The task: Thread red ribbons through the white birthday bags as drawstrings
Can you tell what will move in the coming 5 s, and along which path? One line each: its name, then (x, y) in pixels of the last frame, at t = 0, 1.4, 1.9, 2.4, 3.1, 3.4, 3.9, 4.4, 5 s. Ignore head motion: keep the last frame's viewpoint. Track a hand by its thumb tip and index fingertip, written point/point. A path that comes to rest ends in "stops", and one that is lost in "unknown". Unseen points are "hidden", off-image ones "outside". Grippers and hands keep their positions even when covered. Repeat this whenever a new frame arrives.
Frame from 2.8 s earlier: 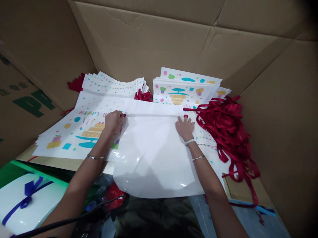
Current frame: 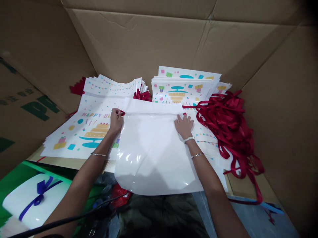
left hand: (119, 113)/(121, 112) (120, 116)/(118, 111) (121, 116)/(119, 112) (120, 116)/(118, 112) (117, 117)/(115, 115) (116, 116)/(115, 117) (118, 117)/(115, 118) (116, 117)/(114, 117) (114, 117)/(110, 117)
right hand: (178, 120)/(178, 115) (177, 120)/(184, 113) (185, 113)/(186, 115) (190, 114)/(188, 115) (172, 116)/(173, 114) stops

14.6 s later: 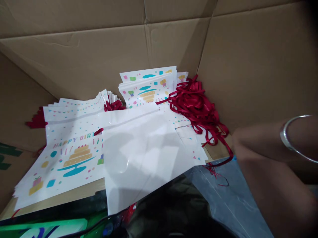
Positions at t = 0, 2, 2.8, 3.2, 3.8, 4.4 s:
red satin ribbon: hidden hidden (155, 116) (138, 115) (150, 134) (146, 138)
thin metal threading needle: hidden (155, 81) (146, 89) (157, 121) (155, 134) (152, 140)

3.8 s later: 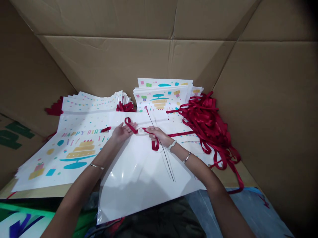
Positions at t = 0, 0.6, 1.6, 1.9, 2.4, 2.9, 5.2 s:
red satin ribbon: (155, 142) (151, 146) (141, 182) (140, 183) (141, 182) (141, 182) (149, 174)
thin metal threading needle: (161, 143) (156, 149) (157, 141) (156, 143) (156, 142) (156, 142) hidden
left hand: (124, 123)/(131, 122) (136, 124)/(140, 123) (131, 119)/(129, 121) (131, 118)/(129, 123) (130, 118)/(128, 123) (129, 118)/(128, 123) (130, 102)/(134, 109)
right hand: (144, 130)/(148, 131) (139, 133)/(143, 134) (140, 126)/(139, 128) (139, 128)/(139, 130) (139, 127)/(140, 132) (138, 128)/(138, 130) unknown

